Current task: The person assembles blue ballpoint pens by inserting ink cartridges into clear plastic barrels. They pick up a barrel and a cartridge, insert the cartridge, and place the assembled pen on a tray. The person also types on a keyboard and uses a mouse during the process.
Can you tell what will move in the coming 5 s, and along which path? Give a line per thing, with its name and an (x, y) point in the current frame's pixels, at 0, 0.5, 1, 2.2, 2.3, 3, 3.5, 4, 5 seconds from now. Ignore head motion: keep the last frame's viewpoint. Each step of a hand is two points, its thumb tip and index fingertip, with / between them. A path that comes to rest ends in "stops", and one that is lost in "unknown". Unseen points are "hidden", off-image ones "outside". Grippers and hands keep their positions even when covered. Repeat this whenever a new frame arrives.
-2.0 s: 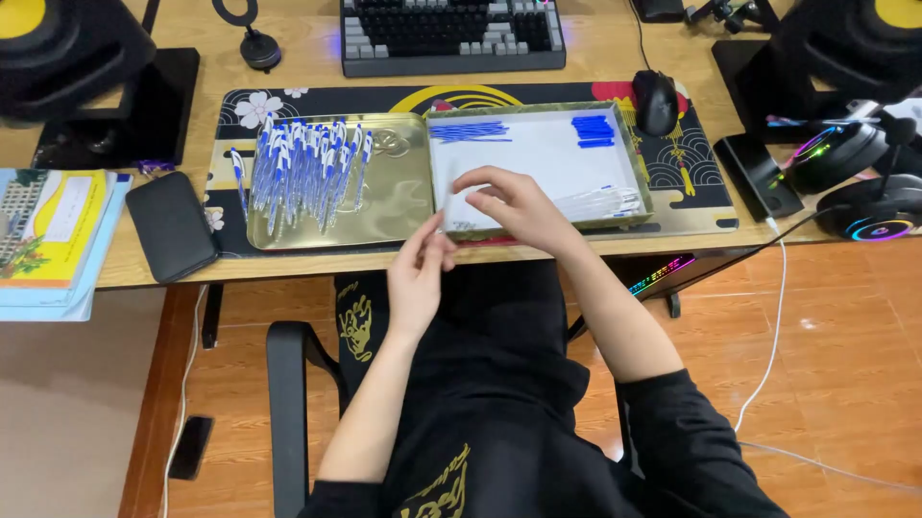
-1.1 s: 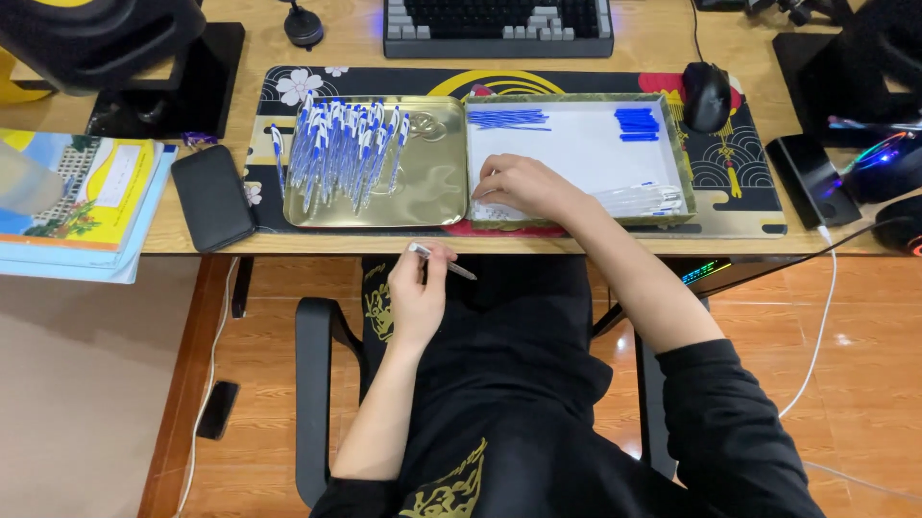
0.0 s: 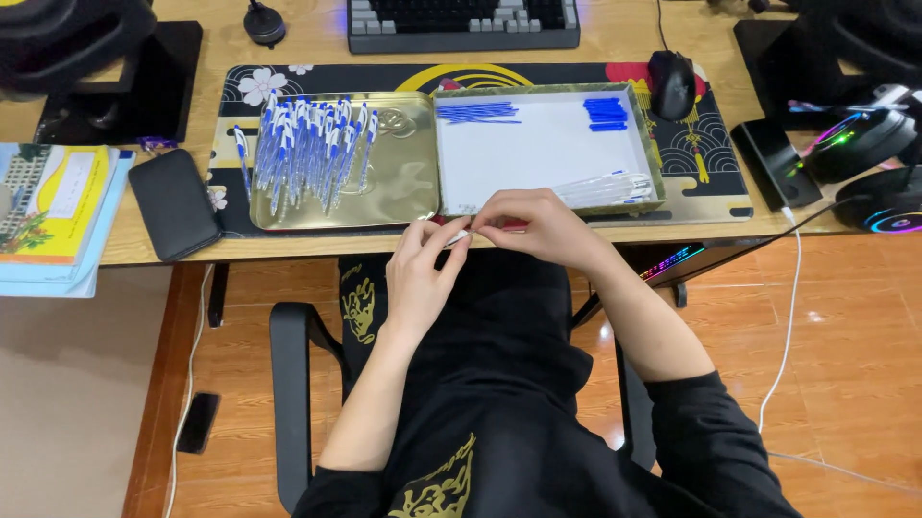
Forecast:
clear pen barrel: (454, 239) (443, 239) (428, 243) (440, 194) (445, 194) (436, 174) (417, 175) (401, 177) (401, 177)
left hand: (465, 240)/(466, 221) (456, 240)/(456, 220) (440, 243)/(442, 225) (460, 195)/(458, 180) (463, 198)/(464, 184) (447, 178)/(445, 165) (429, 133)/(421, 133) (444, 30)/outside (427, 25)/outside
right hand: (478, 231)/(470, 231) (462, 230)/(452, 230) (483, 126)/(482, 114) (496, 181)/(483, 181) (499, 184)/(489, 185) (522, 111)/(508, 112) (517, 55)/(517, 63) (461, 8)/outside outside

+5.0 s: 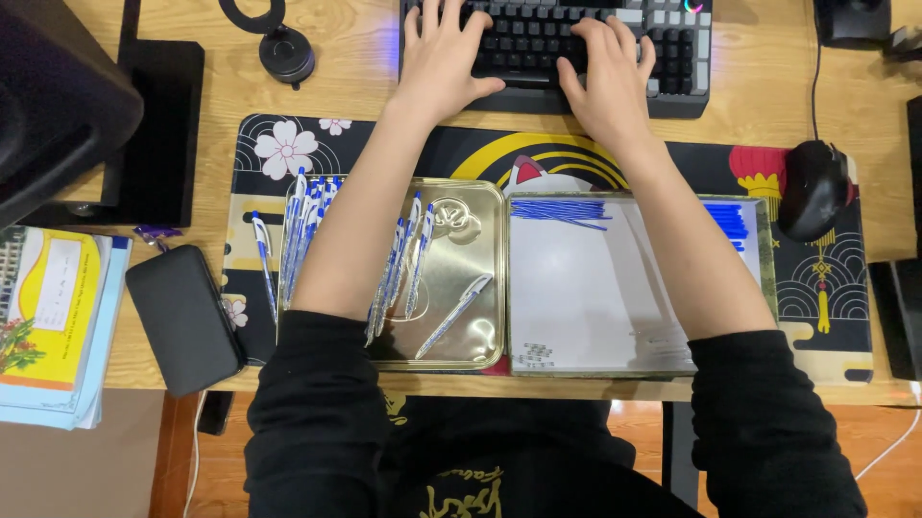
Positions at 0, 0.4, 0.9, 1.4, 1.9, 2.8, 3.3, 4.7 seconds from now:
left hand: (501, 81)/(485, 24) (477, 81)/outside (478, 82)/(435, 2) (446, 80)/(411, 9) (434, 82)/(415, 48) (425, 76)/(413, 42) (448, 80)/(422, 3) (456, 76)/(436, 41)
right hand: (564, 61)/(575, 32) (529, 94)/(527, 65) (540, 72)/(551, 27) (541, 69)/(549, 26) (517, 74)/(523, 38) (501, 97)/(503, 50) (505, 95)/(509, 45) (532, 99)/(541, 41)

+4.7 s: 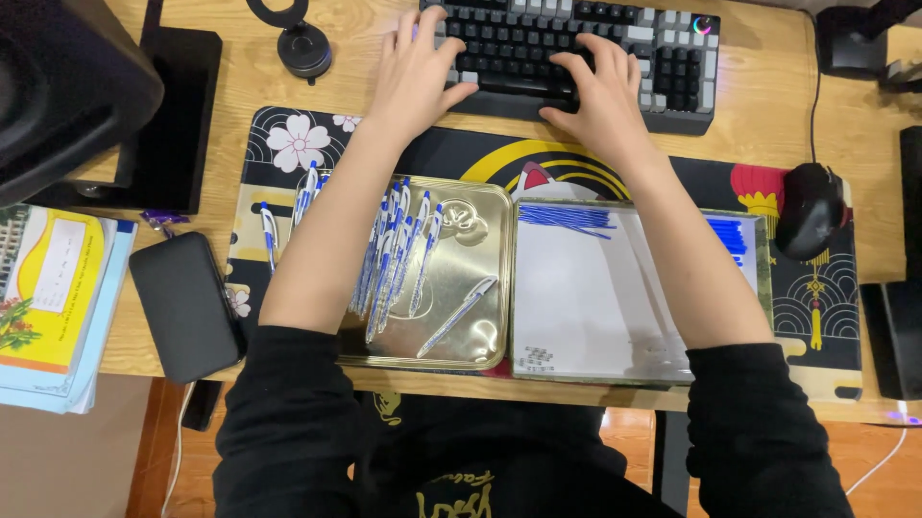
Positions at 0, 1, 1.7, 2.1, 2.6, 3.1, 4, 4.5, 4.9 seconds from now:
clear pen barrel: (458, 317) (458, 317) (458, 317) (458, 317) (458, 317) (458, 317) (628, 513) (601, 444) outside
left hand: (471, 85)/(454, 50) (498, 86)/(476, 19) (507, 93)/(490, 2) (517, 89)/(497, 16) (501, 96)/(497, 4) (532, 262)/(531, 249) (560, 495)/(552, 484) (554, 439)/(560, 428) (554, 452)/(561, 439)
right hand: (545, 111)/(556, 57) (530, 76)/(549, 36) (597, 48)/(589, 28) (644, 52)/(619, 29) (695, 75)/(662, 57) unknown

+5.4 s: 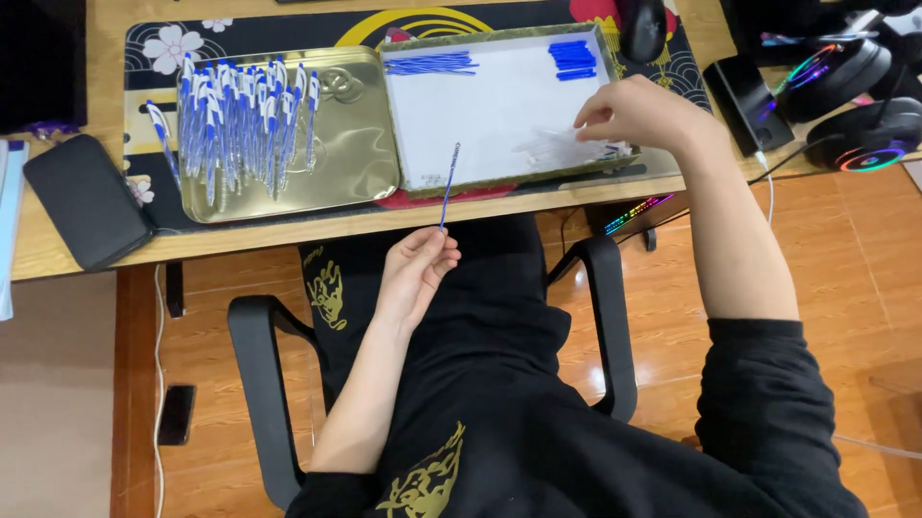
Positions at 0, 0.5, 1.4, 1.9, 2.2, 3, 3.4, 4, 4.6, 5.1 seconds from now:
blue ink cartridge: (449, 187) (444, 181) (414, 113) hidden hidden hidden hidden hidden hidden hidden
blue and white ballpoint pen: (313, 118) (313, 118) (313, 118) (313, 118) (313, 118) (313, 118) (313, 118) (313, 118) (309, 97) (311, 95)
black computer mouse: (641, 26) (641, 26) (641, 26) (639, 20) (639, 27) (636, 25) (656, 79) (663, 76) stops
left hand: (442, 237)/(449, 230) (438, 234)/(445, 227) (385, 161)/(385, 154) (386, 62)/(387, 68) (380, 60)/(382, 66) (328, 79)/(335, 81) (323, 95)/(325, 97) (315, 136)/(315, 132) (299, 123)/(293, 114) (292, 108)/(294, 112)
right hand: (575, 134)/(575, 132) (457, 115)/(450, 113) (539, 122)/(532, 109) (638, 44)/(639, 31) (625, 73)/(644, 31) (631, 33)/outside (648, 85)/(661, 50) (653, 86)/(675, 53) stops

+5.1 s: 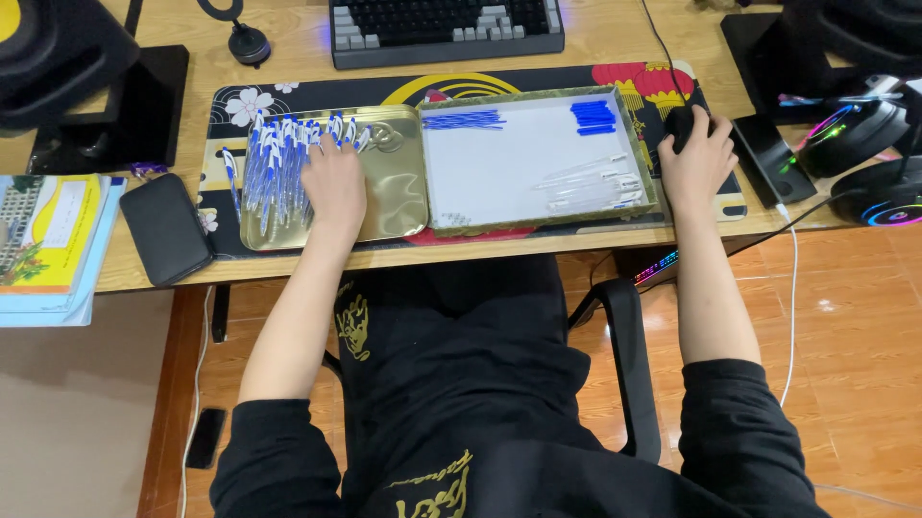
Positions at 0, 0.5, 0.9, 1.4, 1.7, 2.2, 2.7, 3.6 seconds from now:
blue and white ballpoint pen: (359, 145) (371, 141) (379, 168) (385, 174) (394, 168) (469, 210) (450, 210) (404, 226)
black computer mouse: (683, 132) (678, 134) (679, 134) (678, 136) (679, 140) (666, 145) (666, 145) (671, 136)
left hand: (342, 156)/(344, 160) (359, 160)/(364, 142) (383, 176)/(375, 166) (389, 182)/(381, 179) (390, 184)/(392, 172) (471, 218)/(478, 201) (454, 219)/(460, 198) (416, 231)/(421, 209)
right hand: (672, 143)/(697, 113) (669, 143)/(688, 112) (667, 144)/(684, 115) (667, 143)/(686, 116) (690, 121)/(707, 104) (504, 202)/(493, 200) (460, 208)/(458, 197) (661, 139)/(686, 112)

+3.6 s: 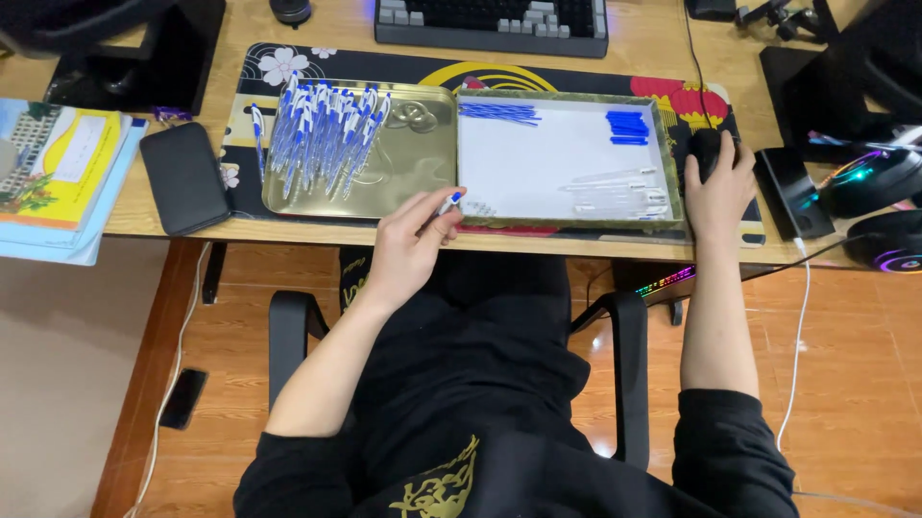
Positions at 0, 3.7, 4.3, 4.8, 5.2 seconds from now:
blue and white ballpoint pen: (444, 209) (316, 374) (342, 393) (365, 409) (436, 299)
left hand: (454, 215)/(463, 193) (372, 452)/(371, 501) unknown
right hand: (696, 158)/(725, 135) (883, 467)/(834, 397) unknown

